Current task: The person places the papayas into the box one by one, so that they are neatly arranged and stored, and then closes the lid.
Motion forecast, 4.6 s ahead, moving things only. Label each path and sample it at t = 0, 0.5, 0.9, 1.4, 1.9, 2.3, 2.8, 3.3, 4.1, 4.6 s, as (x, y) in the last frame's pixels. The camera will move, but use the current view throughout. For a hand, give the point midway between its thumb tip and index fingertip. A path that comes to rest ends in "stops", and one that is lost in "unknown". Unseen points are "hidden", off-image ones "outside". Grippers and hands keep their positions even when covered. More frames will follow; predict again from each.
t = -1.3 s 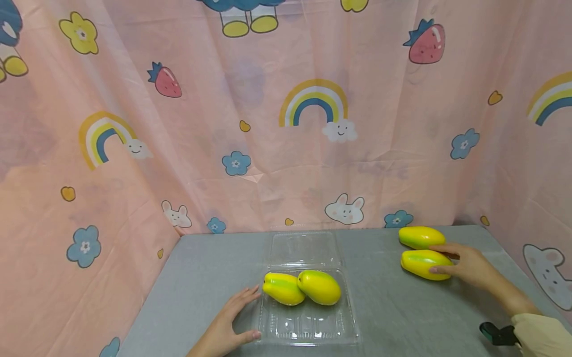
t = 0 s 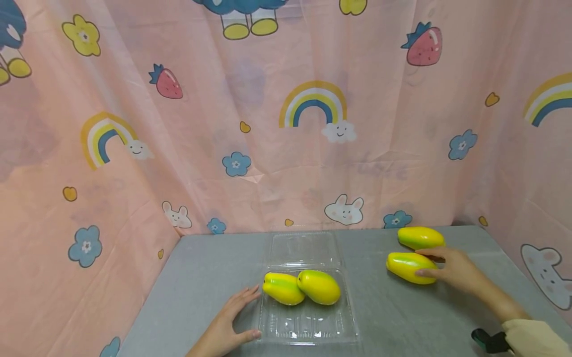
yellow-green papaya: (412, 268) (398, 268) (387, 266) (371, 265) (353, 267) (338, 271) (318, 281) (299, 297) (283, 311) (281, 317)
right hand: (421, 261) (406, 259) (397, 260) (383, 258) (366, 260) (350, 265) (331, 274) (310, 290) (296, 304) (294, 311)

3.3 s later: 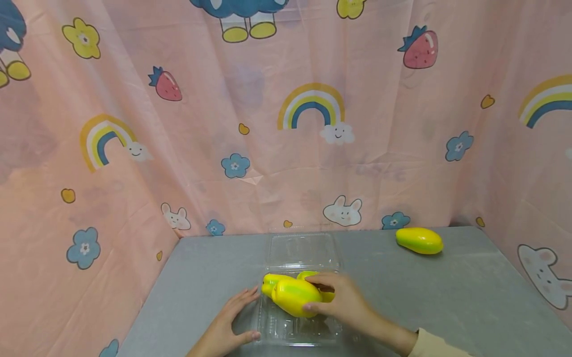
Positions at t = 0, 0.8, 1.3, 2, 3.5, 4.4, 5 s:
yellow-green papaya: (298, 297) (282, 312) (280, 318) stops
right hand: (309, 290) (295, 305) (293, 311) (292, 313) (296, 315) (314, 307) (363, 268)

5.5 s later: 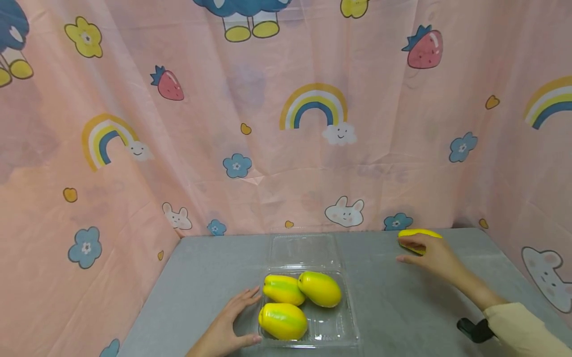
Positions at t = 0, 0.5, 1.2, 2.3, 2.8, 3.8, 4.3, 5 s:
yellow-green papaya: (421, 239) (421, 239) (422, 242) (423, 242) (424, 244) (407, 249) (391, 251) (370, 262)
right hand: (403, 248) (430, 235) (432, 232) (434, 236) (434, 239) (419, 244) (404, 247) (383, 255)

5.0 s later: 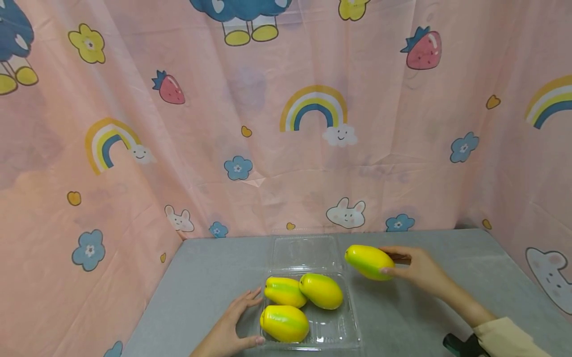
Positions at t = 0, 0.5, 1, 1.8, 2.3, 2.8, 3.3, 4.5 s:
yellow-green papaya: (370, 263) (356, 271) (345, 282) (334, 301) (329, 309) (326, 317) (326, 321) (326, 323)
right hand: (385, 256) (372, 265) (362, 278) (350, 295) (345, 304) (341, 312) (341, 317) (340, 321)

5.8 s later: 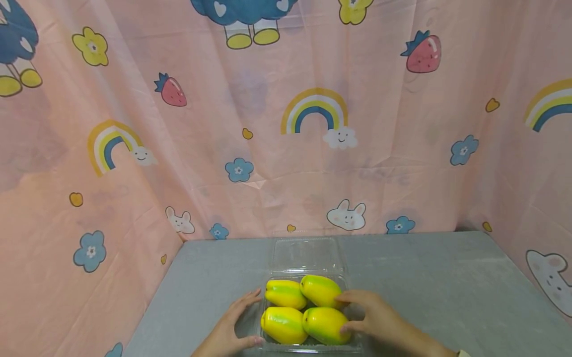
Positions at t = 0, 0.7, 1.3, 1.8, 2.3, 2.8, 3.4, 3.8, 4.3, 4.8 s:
clear plastic box with hinged lid: (308, 297) (308, 297) (308, 297) (308, 297) (308, 297) (308, 297) (307, 296) (307, 294) (307, 286) (307, 281)
left hand: (273, 312) (262, 274) (271, 252) (276, 248) (278, 248) (279, 249) (278, 248) (278, 246) (279, 239) (278, 234)
right hand: (342, 312) (353, 259) (351, 240) (349, 241) (347, 241) (347, 243) (347, 243) (347, 242) (347, 235) (347, 229)

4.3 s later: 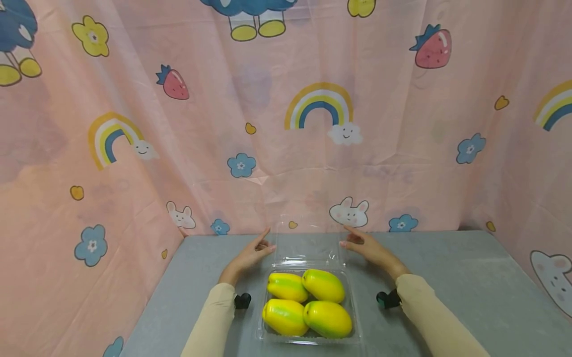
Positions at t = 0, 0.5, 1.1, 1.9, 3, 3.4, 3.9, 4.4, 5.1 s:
clear plastic box with hinged lid: (309, 284) (309, 279) (309, 272) (308, 272) (308, 282) (308, 286) (309, 291) stops
left hand: (281, 236) (280, 231) (279, 224) (273, 228) (266, 256) (265, 264) (267, 273) (272, 286) (274, 294)
right hand: (350, 233) (349, 227) (352, 219) (356, 220) (364, 250) (367, 260) (366, 272) (363, 285) (360, 290)

